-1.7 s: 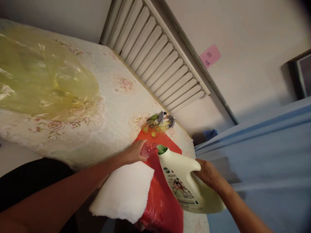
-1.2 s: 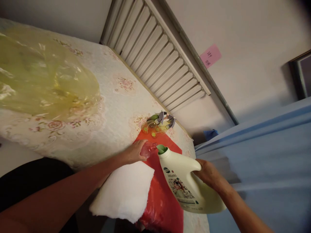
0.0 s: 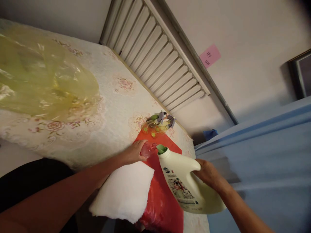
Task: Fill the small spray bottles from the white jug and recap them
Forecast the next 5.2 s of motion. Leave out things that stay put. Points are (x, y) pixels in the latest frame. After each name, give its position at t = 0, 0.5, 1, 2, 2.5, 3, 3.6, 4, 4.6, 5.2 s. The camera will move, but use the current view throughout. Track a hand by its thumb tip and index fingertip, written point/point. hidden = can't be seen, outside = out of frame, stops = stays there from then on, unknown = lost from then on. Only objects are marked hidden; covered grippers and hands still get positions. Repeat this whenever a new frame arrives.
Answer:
white jug with green spout: (187, 182) (182, 185) (181, 183) (187, 168) (181, 151) (165, 142) stops
pink translucent spray bottle: (147, 150) (147, 150) (147, 150) (147, 149) (147, 146) (144, 140) (146, 148) (148, 153) (148, 150) (153, 157)
left hand: (146, 159)/(149, 142) (145, 158)/(149, 141) (145, 158)/(149, 142) (145, 157)/(148, 141) (146, 153)/(148, 138) (144, 148)/(145, 133) (145, 157)/(148, 140) (147, 162)/(151, 145) (145, 159)/(149, 141) (153, 166)/(156, 149)
right hand: (193, 169)/(192, 170) (191, 173)/(188, 174) (189, 172)/(188, 174) (199, 172)/(201, 174) (190, 159)/(191, 158) (171, 150)/(172, 148) (173, 158)/(179, 153) (150, 170)/(154, 158) (146, 171)/(143, 168) (162, 184)/(161, 177)

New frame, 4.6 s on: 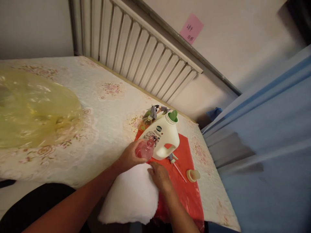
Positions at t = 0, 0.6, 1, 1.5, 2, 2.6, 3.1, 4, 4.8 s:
pink translucent spray bottle: (145, 150) (152, 156) (172, 164) (176, 171) stops
grey trigger spray head with tube: (172, 158) (172, 158) (172, 158) (171, 155) (179, 152) (219, 145) (198, 149) (183, 159) (184, 160)
left hand: (144, 159)/(145, 140) (153, 164)/(153, 146) (174, 173)/(172, 154) (176, 181)/(174, 161) stops
right hand: (151, 169)/(147, 167) (169, 179)/(167, 172) (184, 183)/(181, 180) (179, 162)/(177, 160) (184, 157)/(185, 160) (231, 158)/(224, 153) (204, 160)/(201, 154) (189, 172)/(187, 166) (190, 172)/(185, 165)

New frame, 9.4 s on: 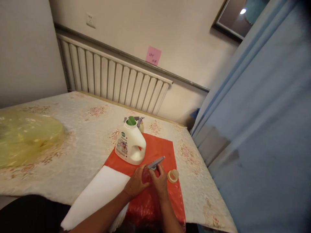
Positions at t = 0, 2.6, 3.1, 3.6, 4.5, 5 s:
pink translucent spray bottle: (148, 174) (148, 175) (148, 177) (147, 176) (174, 145) (170, 139)
grey trigger spray head with tube: (155, 163) (155, 163) (155, 164) (155, 163) (185, 135) (178, 131)
left hand: (150, 182)/(147, 165) (149, 182)/(146, 165) (141, 183)/(143, 166) (120, 173)/(121, 175) (120, 173)/(122, 172) (120, 175)/(122, 171)
right hand: (151, 169)/(152, 165) (150, 170)/(153, 165) (146, 179)/(156, 166) (144, 175)/(151, 165) (174, 143)/(179, 141) (170, 137)/(174, 137)

